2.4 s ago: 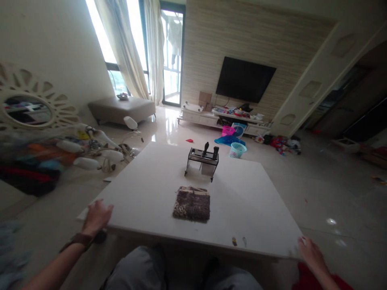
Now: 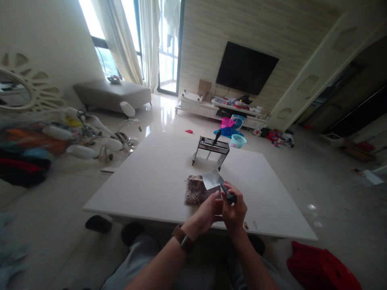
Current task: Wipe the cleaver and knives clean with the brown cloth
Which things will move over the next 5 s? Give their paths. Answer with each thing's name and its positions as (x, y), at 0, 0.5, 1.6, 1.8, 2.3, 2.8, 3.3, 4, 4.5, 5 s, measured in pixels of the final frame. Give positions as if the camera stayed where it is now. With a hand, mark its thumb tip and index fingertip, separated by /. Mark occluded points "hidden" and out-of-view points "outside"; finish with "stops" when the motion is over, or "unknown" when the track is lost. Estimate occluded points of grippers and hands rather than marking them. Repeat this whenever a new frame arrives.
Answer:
brown patterned cloth: (196, 192) (196, 192) (201, 192) (202, 194) (198, 194) (193, 183) (202, 185) (183, 179) (203, 182) (204, 183)
steel cleaver with black handle: (214, 180) (210, 185) (214, 175) (213, 181) (206, 188) (208, 177) (202, 175) (204, 180) (204, 168) (204, 169)
left hand: (219, 192)/(230, 204) (220, 191)/(222, 189) (198, 198)/(189, 194) (201, 198)/(195, 198) (198, 190)/(201, 190) (200, 184)/(201, 181) (209, 184)/(205, 179) (192, 175)/(191, 173) (213, 181)/(206, 176) (212, 179)/(206, 176)
right hand: (225, 195)/(227, 192) (221, 199)/(219, 189) (228, 194)/(226, 196) (228, 198)/(229, 201) (219, 205)/(221, 208) (225, 200)/(224, 208) (218, 203)/(217, 210) (220, 204)/(218, 212) (217, 200)/(216, 207) (216, 200)/(216, 204)

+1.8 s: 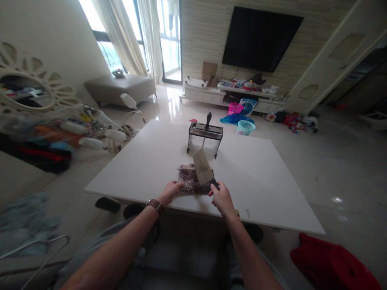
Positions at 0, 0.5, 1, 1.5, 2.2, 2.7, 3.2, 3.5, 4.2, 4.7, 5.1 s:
brown patterned cloth: (192, 180) (185, 180) (177, 169) (183, 171) (162, 165) (184, 168) (187, 169) (185, 169) (160, 158) (187, 170) (185, 167)
steel cleaver with black handle: (203, 168) (196, 175) (194, 163) (186, 161) (187, 166) (188, 154) (190, 154) (187, 153) (179, 166) (189, 152) (189, 149)
left hand: (186, 184)/(181, 184) (180, 176)/(185, 176) (179, 169)/(182, 167) (185, 169)/(184, 164) (165, 159)/(167, 157) (187, 165)/(185, 161) (189, 164)/(186, 161) (187, 165)/(185, 162) (164, 154)/(165, 152) (189, 168)/(185, 162) (189, 163)/(184, 158)
right hand: (211, 184)/(212, 188) (202, 191)/(204, 195) (201, 185)/(202, 194) (193, 189)/(193, 196) (195, 189)/(195, 198) (192, 186)/(193, 193) (192, 185)/(194, 190) (190, 185)/(192, 189) (186, 190)/(191, 195) (188, 188)/(191, 192) (188, 182)/(189, 184)

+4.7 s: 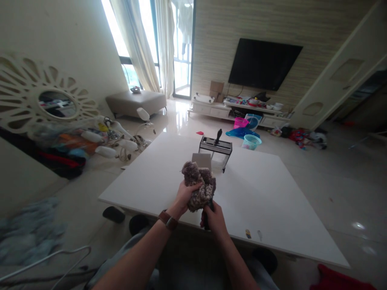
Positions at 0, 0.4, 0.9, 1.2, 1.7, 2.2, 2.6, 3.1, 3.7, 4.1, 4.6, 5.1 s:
brown patterned cloth: (200, 185) (198, 181) (201, 176) (197, 175) (194, 175) (187, 171) (189, 170) (178, 165) (181, 167) (178, 166) (182, 167) (186, 168)
steel cleaver with black handle: (203, 168) (202, 164) (203, 168) (203, 180) (201, 182) (197, 181) (197, 182) (194, 184) stops
left hand: (204, 183)/(199, 177) (204, 178)/(197, 173) (204, 172)/(199, 170) (200, 171)/(196, 168) (197, 171)/(193, 169) (190, 166)/(186, 164) (192, 167)/(190, 165) (180, 161)/(177, 160) (184, 163)/(180, 161) (180, 162)/(178, 161) (184, 163)/(182, 162) (189, 165)/(185, 162)
right hand: (202, 204)/(204, 208) (201, 198)/(202, 199) (209, 195)/(208, 197) (205, 197)/(206, 199) (203, 199)/(203, 201) (202, 200)/(202, 202) (202, 199)/(203, 203) (204, 200)/(206, 206) stops

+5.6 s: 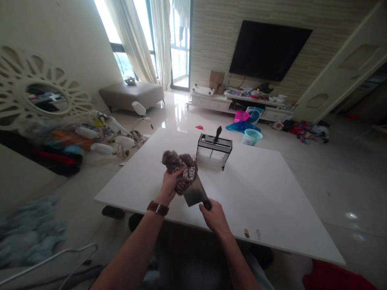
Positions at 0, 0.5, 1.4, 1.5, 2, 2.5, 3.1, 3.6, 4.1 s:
brown patterned cloth: (182, 170) (182, 170) (183, 173) (182, 173) (177, 168) (188, 174) (203, 184) (206, 187) (189, 174)
steel cleaver with black handle: (193, 188) (193, 188) (198, 194) (197, 194) (194, 189) (198, 188) (209, 166) (212, 166) (205, 174)
left hand: (185, 167)/(181, 163) (186, 167)/(182, 164) (188, 174)/(183, 168) (187, 171)/(182, 167) (180, 164)/(180, 162) (192, 170)/(189, 167) (208, 183)/(203, 177) (213, 189)/(207, 181) (194, 172)/(189, 168)
right hand: (201, 204)/(203, 211) (202, 204)/(204, 210) (211, 207)/(213, 213) (210, 206)/(212, 213) (205, 204)/(208, 212) (204, 202)/(206, 210) (210, 197)/(210, 203) (211, 199)/(210, 201) (208, 201)/(209, 206)

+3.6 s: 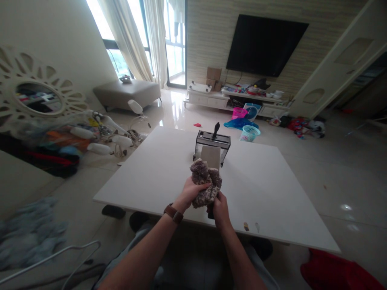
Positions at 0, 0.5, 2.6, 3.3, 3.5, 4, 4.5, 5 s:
brown patterned cloth: (206, 183) (189, 171) (169, 164) (189, 170) (179, 168) (202, 181) (194, 175) (202, 182)
steel cleaver with black handle: (211, 162) (204, 170) (189, 184) (197, 182) (195, 176) (207, 164) (204, 169) (209, 164)
left hand: (212, 185)/(206, 177) (194, 169)/(188, 165) (173, 160)/(173, 158) (191, 166)/(188, 164) (183, 163)/(182, 162) (207, 181)/(203, 174) (200, 175)/(196, 170) (208, 186)/(203, 177)
right hand: (211, 195)/(210, 196) (208, 197)/(209, 201) (201, 205)/(205, 210) (201, 199)/(204, 205) (200, 200)/(204, 206) (207, 197)/(209, 200) stops

